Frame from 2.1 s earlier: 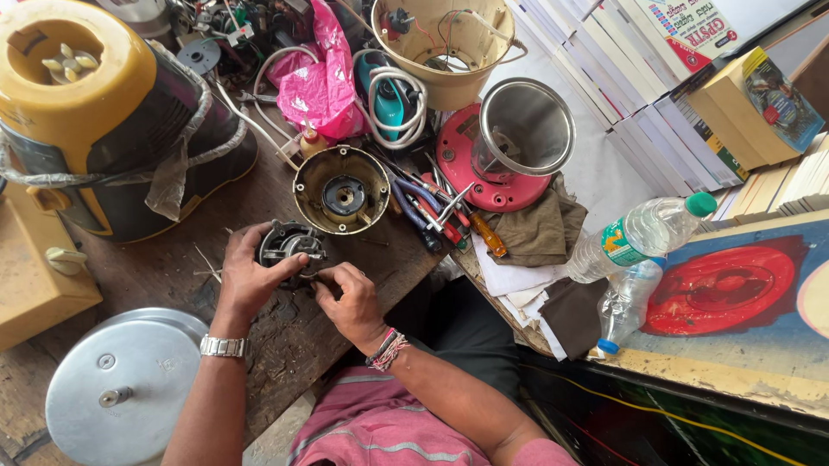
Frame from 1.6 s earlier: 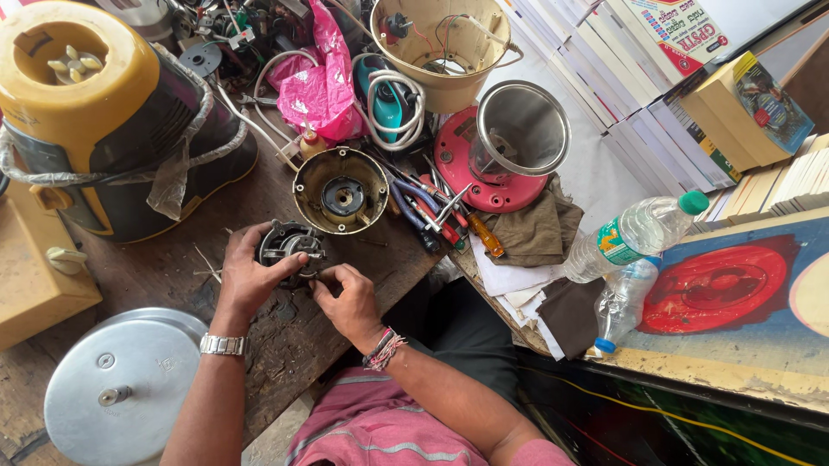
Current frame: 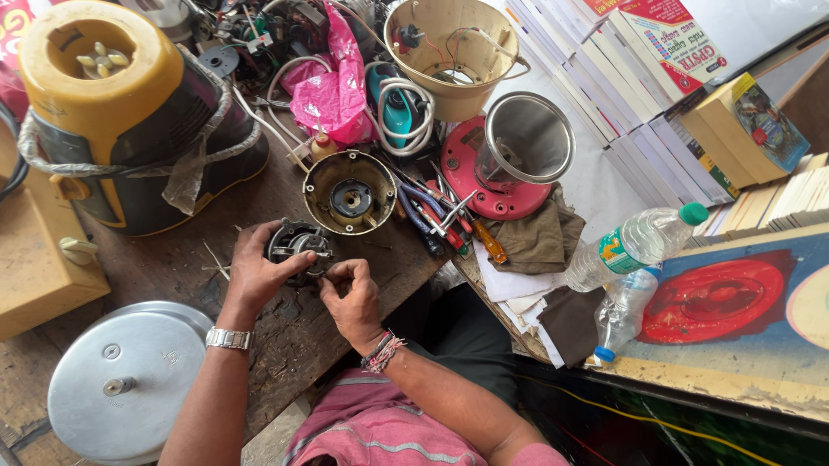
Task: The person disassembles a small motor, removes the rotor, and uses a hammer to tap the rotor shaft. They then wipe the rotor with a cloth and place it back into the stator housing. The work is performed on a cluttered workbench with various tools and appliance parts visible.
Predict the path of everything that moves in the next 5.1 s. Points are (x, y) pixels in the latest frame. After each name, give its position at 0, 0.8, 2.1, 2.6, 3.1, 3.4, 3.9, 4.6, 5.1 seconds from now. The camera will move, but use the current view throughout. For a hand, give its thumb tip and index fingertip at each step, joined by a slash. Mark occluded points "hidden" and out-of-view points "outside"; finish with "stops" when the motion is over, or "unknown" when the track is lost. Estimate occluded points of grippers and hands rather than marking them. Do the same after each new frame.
small electric motor with shaft and wires: (297, 251) (297, 249) (295, 250) (294, 250) (304, 254) (316, 260) stops
round metal motor end bracket: (307, 247) (308, 246) (308, 246) (306, 248) (316, 250) (333, 264) (329, 265) (332, 270) (334, 271)
long thin screw: (320, 276) (320, 272) (398, 268) (395, 280) (383, 285) (383, 285) (383, 285) hidden hidden
left hand: (314, 258)/(284, 225) (316, 256)/(285, 224) (314, 256)/(283, 222) (316, 255)/(283, 221) (331, 263)/(296, 220) (348, 286)/(317, 235) (310, 315)/(302, 234) (317, 289)/(290, 233) (319, 291)/(294, 236)
right hand: (320, 279)/(338, 271) (318, 276)/(337, 266) (404, 264)/(413, 252) (400, 270)/(402, 265) (393, 271)/(396, 267) (393, 271)/(396, 267) (393, 275)/(396, 271) (426, 263)/(426, 252) (403, 257)/(403, 236)

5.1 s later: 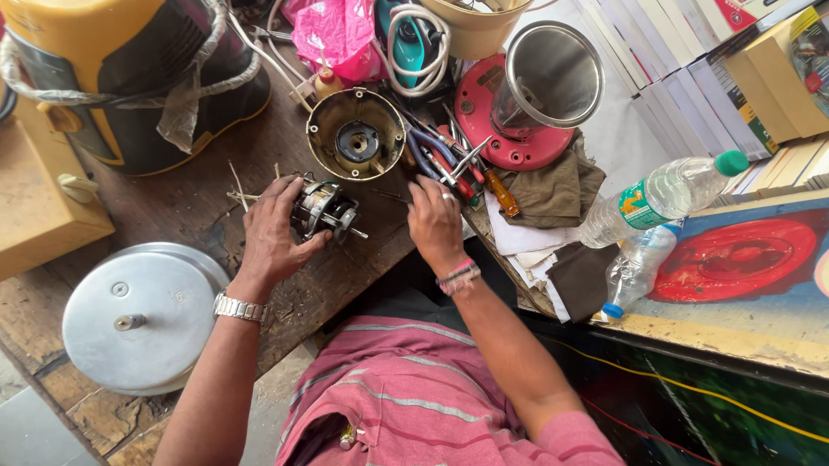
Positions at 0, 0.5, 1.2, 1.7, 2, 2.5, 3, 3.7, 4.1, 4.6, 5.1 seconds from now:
wooden-handled ball-peen hammer: hidden hidden hidden hidden (401, 94) (410, 97) (306, 117) (332, 172) (422, 94) (430, 138) (418, 149)
right hand: (411, 206)/(412, 184) (404, 189)/(407, 164) (391, 142)/(390, 117) (398, 121)/(403, 95) (398, 95)/(408, 84) (432, 138)/(429, 93) (347, 153)/(333, 115) (344, 181)/(337, 157) (446, 124)/(452, 100) (457, 145)/(464, 125) (346, 246)/(344, 189)

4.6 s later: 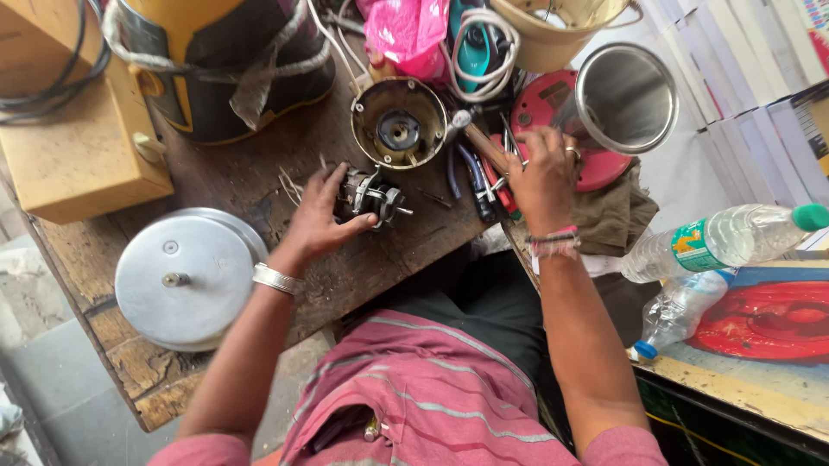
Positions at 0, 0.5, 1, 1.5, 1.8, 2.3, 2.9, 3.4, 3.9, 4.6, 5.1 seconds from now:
round metal motor end bracket: (385, 203) (380, 210) (370, 204) (369, 202) (368, 203) (399, 210) (466, 212) (427, 218) stops
black motor fan disc: hidden hidden hidden hidden hidden hidden (460, 208) (427, 224) (432, 212) (448, 219) (463, 202)
left hand: (374, 226)/(343, 163) (362, 240)/(365, 168) (355, 232)/(365, 161) (359, 232)/(366, 158) stops
right hand: (511, 156)/(522, 137) (384, 240)/(392, 184) (388, 226)/(388, 174) (386, 224)/(390, 176) (395, 223)/(392, 176) (425, 231)/(430, 183) (463, 229)/(469, 201) (468, 240)/(475, 228) (435, 219)/(441, 213) (461, 207)/(463, 204) (478, 186)/(474, 187)

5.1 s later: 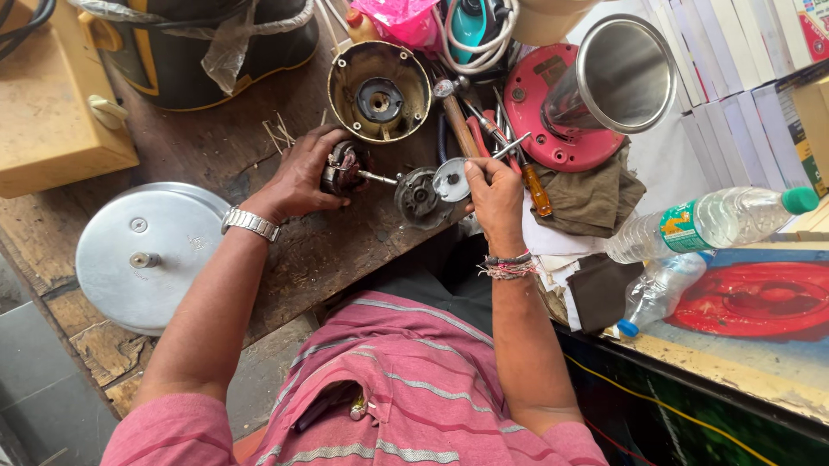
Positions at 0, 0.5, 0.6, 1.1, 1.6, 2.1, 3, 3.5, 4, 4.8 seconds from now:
round metal motor end bracket: (420, 198) (420, 198) (420, 198) (420, 198) (405, 181) (403, 192) (408, 195) (398, 199) (416, 188) (416, 188)
black motor fan disc: (452, 180) (434, 195) (438, 198) (423, 191) (408, 185) (406, 191) (312, 116) (317, 92) stops
right hand: (468, 163)/(463, 164) (440, 194)/(446, 199) (442, 196)/(449, 203) (434, 191)/(450, 188) (395, 185)/(413, 182) (412, 182)/(416, 176) (429, 181)/(429, 176) (386, 193)/(395, 168) (376, 183)/(381, 170) (366, 181)/(374, 169)

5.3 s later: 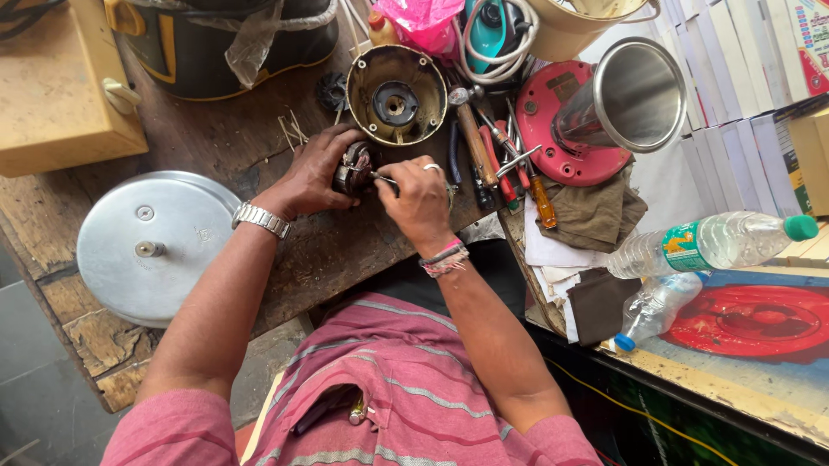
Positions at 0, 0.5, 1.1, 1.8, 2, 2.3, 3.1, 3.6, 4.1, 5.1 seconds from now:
round metal motor end bracket: (446, 195) (446, 195) (425, 198) (475, 126) (486, 123) (446, 166) (498, 137) (494, 132) (500, 143) (500, 143)
right hand: (377, 180)/(381, 170) (460, 171)/(465, 162) (399, 233)/(430, 166) (444, 149)/(491, 91) (496, 154)/(465, 99) (451, 134)/(472, 106) (523, 131)/(532, 109) (472, 145)/(473, 135) (403, 203)/(420, 173) (404, 219)/(409, 205)

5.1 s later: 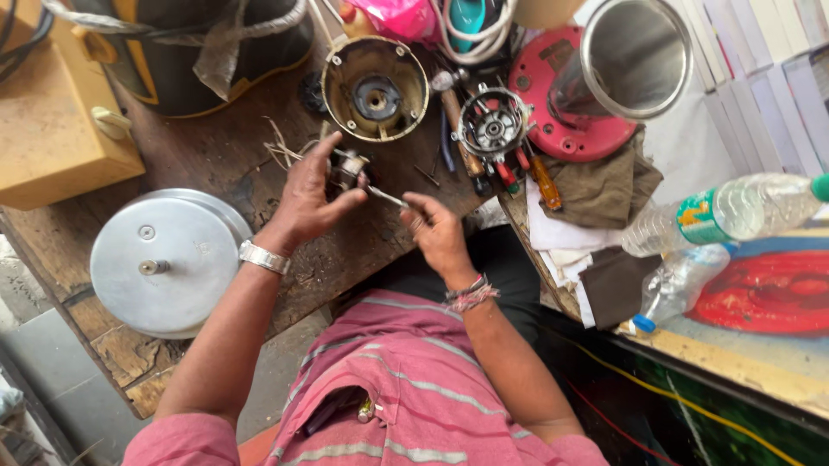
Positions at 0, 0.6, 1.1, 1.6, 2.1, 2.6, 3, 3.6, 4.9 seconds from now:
small electric motor with shaft and wires: (345, 175) (345, 187) (343, 190) (345, 190) (342, 193) (343, 182) (341, 175) (344, 186) (337, 185)
left hand: (362, 196)/(337, 131) (367, 200)/(321, 148) (364, 200)/(322, 160) (365, 199)/(327, 160) (362, 200)/(327, 160) (364, 187)/(322, 147) (360, 180)/(323, 144) (331, 203)/(299, 172) (417, 266)/(400, 217)
right hand: (403, 212)/(408, 196) (388, 223)/(391, 220) (398, 212)/(386, 238) (386, 220)/(383, 232) (368, 219)/(376, 212) (398, 228)/(405, 213) (398, 227)/(405, 214) (402, 222)/(401, 212) (401, 226)/(368, 211)

